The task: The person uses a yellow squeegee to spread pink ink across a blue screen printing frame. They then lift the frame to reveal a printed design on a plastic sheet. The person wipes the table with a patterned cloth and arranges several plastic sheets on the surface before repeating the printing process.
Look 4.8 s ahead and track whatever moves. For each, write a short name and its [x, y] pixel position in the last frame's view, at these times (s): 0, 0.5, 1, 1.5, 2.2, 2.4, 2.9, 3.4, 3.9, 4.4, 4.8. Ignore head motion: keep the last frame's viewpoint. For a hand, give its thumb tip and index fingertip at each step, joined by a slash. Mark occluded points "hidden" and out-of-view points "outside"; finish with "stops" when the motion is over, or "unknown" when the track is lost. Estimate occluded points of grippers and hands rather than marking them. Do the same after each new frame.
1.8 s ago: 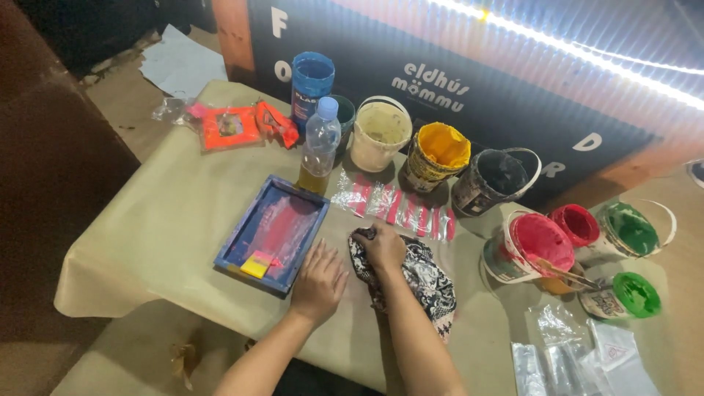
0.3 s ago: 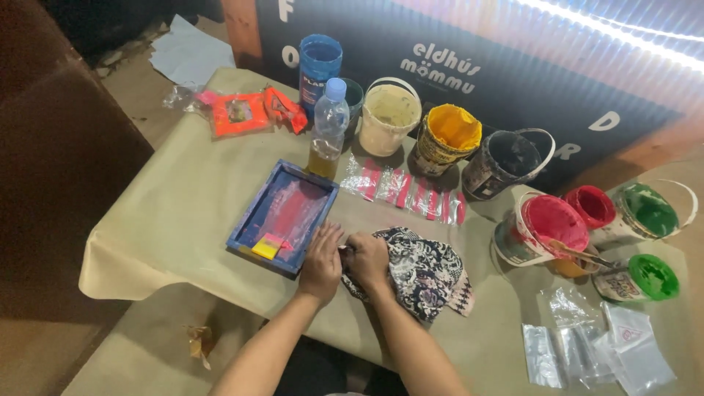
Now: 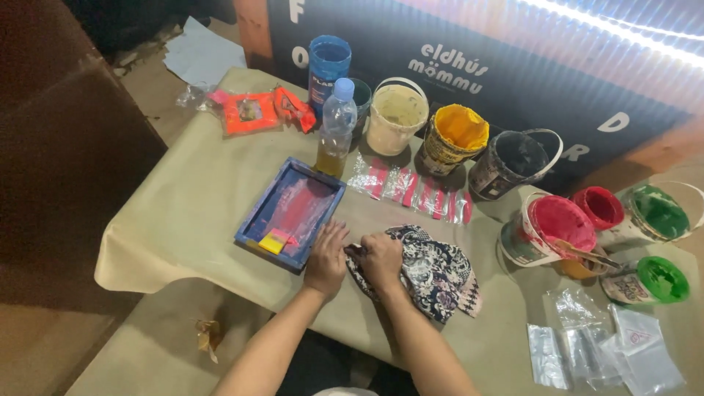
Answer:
black and white patterned cloth: [425, 272] [458, 289] [424, 271] [482, 298] [437, 269] [432, 261] [473, 303] [455, 320] [424, 296] [474, 306] [428, 278]
left hand: [341, 245]/[349, 230] [343, 244]/[350, 228] [339, 245]/[347, 228] [344, 243]/[349, 230] [343, 244]/[349, 230] [342, 246]/[349, 230] [344, 244]/[349, 232] [356, 247]/[350, 229] stops
right hand: [350, 249]/[364, 250] [380, 258]/[398, 258] [344, 253]/[355, 248] [417, 244]/[430, 253] [348, 256]/[346, 233] [352, 242]/[350, 217] [413, 246]/[432, 231] [375, 288]/[386, 261] [353, 266]/[364, 242] [407, 250]/[425, 235] [355, 247]/[367, 218]

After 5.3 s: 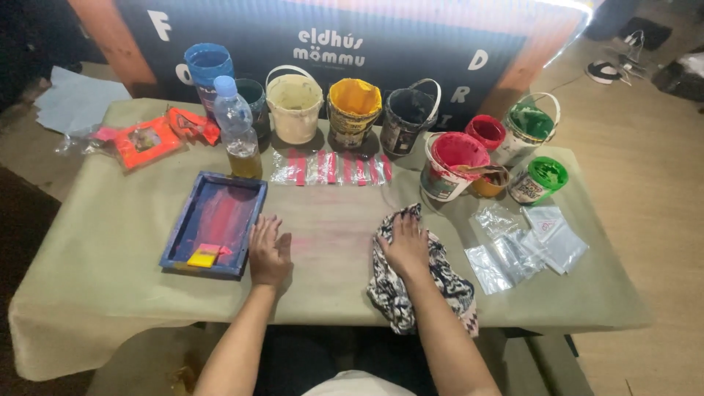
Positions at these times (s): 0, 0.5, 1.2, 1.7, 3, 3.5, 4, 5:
black and white patterned cloth: [427, 279] [361, 288] [433, 297] [369, 271] [358, 269] stops
left hand: [289, 231]/[281, 220] [295, 233]/[284, 220] [314, 240]/[306, 230] [312, 251]/[310, 244] [318, 212]/[314, 229] [325, 214]/[330, 225] [310, 209]/[323, 209] [324, 215]/[327, 216]
right hand: [379, 235]/[398, 216] [284, 285]/[282, 253] [386, 252]/[399, 235] [320, 219]/[313, 211] [336, 235]/[330, 219] [332, 248]/[322, 227] [329, 244]/[327, 234] [323, 251]/[324, 245]

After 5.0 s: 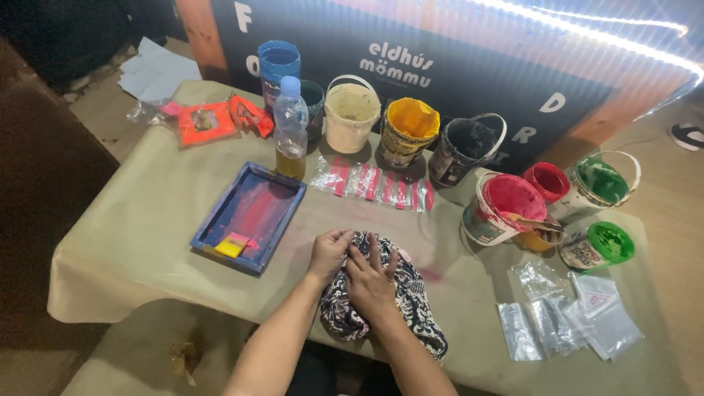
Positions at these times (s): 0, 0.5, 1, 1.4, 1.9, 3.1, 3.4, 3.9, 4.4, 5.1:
left hand: [353, 232]/[355, 234] [359, 236]/[359, 238] [331, 222]/[340, 222] [348, 226]/[351, 232] [370, 244]/[360, 247] [372, 246]/[359, 249] [368, 243]/[361, 252] [363, 231]/[363, 240] [386, 251]/[379, 251] [371, 253]/[366, 255]
right hand: [344, 270]/[346, 264] [340, 273]/[343, 273] [337, 273]/[340, 270] [352, 280]/[364, 276] [351, 282]/[363, 279] [353, 281]/[361, 276] [353, 282]/[362, 281] [354, 284]/[366, 286] [351, 282]/[359, 278] [366, 274]/[377, 276]

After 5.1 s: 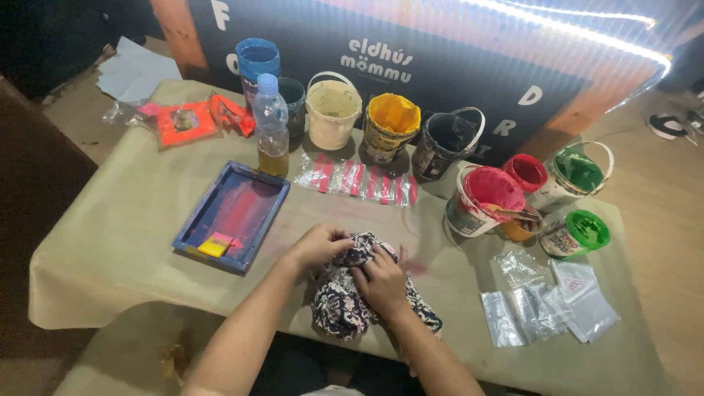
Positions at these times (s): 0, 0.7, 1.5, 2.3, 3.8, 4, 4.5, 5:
black and white patterned cloth: [361, 288] [340, 289] [92, 207] [132, 214] stops
clear plastic sheet: [521, 316] [521, 316] [521, 316] [521, 316] [468, 280] [391, 268] [342, 243] [337, 239]
clear plastic sheet: hidden hidden hidden hidden [487, 312] [462, 298] [504, 307] [504, 301]
left hand: [355, 247]/[350, 250] [341, 308]/[326, 251] [79, 198]/[56, 211] [342, 235]/[311, 214] [390, 275]/[386, 248] [376, 260]/[380, 248] [319, 230]/[308, 220] [309, 227]/[309, 222]
right hand: [350, 268]/[362, 270] [332, 273]/[339, 276] [321, 251]/[317, 243] [440, 283]/[456, 276] [461, 257]/[454, 250] [401, 265]/[397, 261] [453, 276]/[461, 266] [364, 257]/[370, 257]

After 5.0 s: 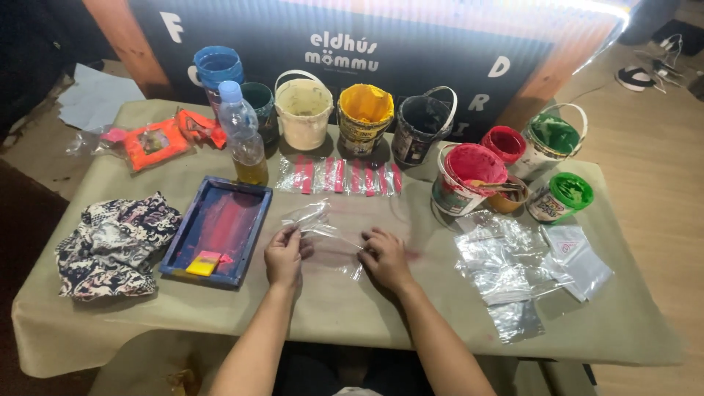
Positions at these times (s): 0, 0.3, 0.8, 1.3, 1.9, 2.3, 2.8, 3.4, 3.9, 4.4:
clear plastic sheet: [329, 239] [347, 228] [343, 223] [337, 230] [351, 231] [354, 239] [357, 227] [358, 219] [355, 224] [352, 225]
left hand: [299, 232]/[299, 226] [292, 233]/[295, 233] [305, 237]/[274, 221] [329, 239]/[320, 223] [297, 224]/[298, 221] [306, 226]/[304, 224] [303, 218]/[301, 220] [300, 222]/[302, 224] [279, 211]/[279, 202] [288, 221]/[287, 208]
right hand: [358, 253]/[365, 252] [406, 240]/[406, 228] [405, 237]/[424, 211] [389, 237]/[403, 218] [405, 237]/[411, 218] [394, 237]/[402, 227] [414, 232]/[411, 226] [424, 231]/[417, 233] [410, 229]/[416, 218] [413, 231]/[412, 221]

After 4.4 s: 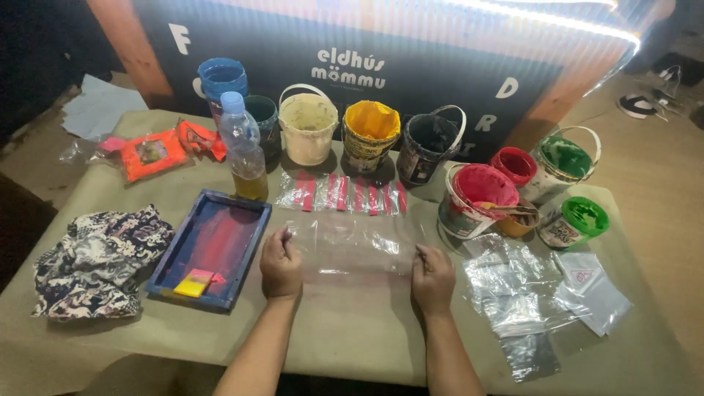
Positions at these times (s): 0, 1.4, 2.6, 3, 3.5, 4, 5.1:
left hand: [287, 241]/[286, 227] [318, 260]/[316, 247] [320, 259]/[316, 250] [315, 259]/[314, 254] [316, 260]/[313, 250] [321, 260]/[319, 253] [308, 258]/[301, 256]
right hand: [419, 256]/[418, 245] [394, 263]/[405, 246] [397, 260]/[404, 251] [401, 261]/[405, 257] stops

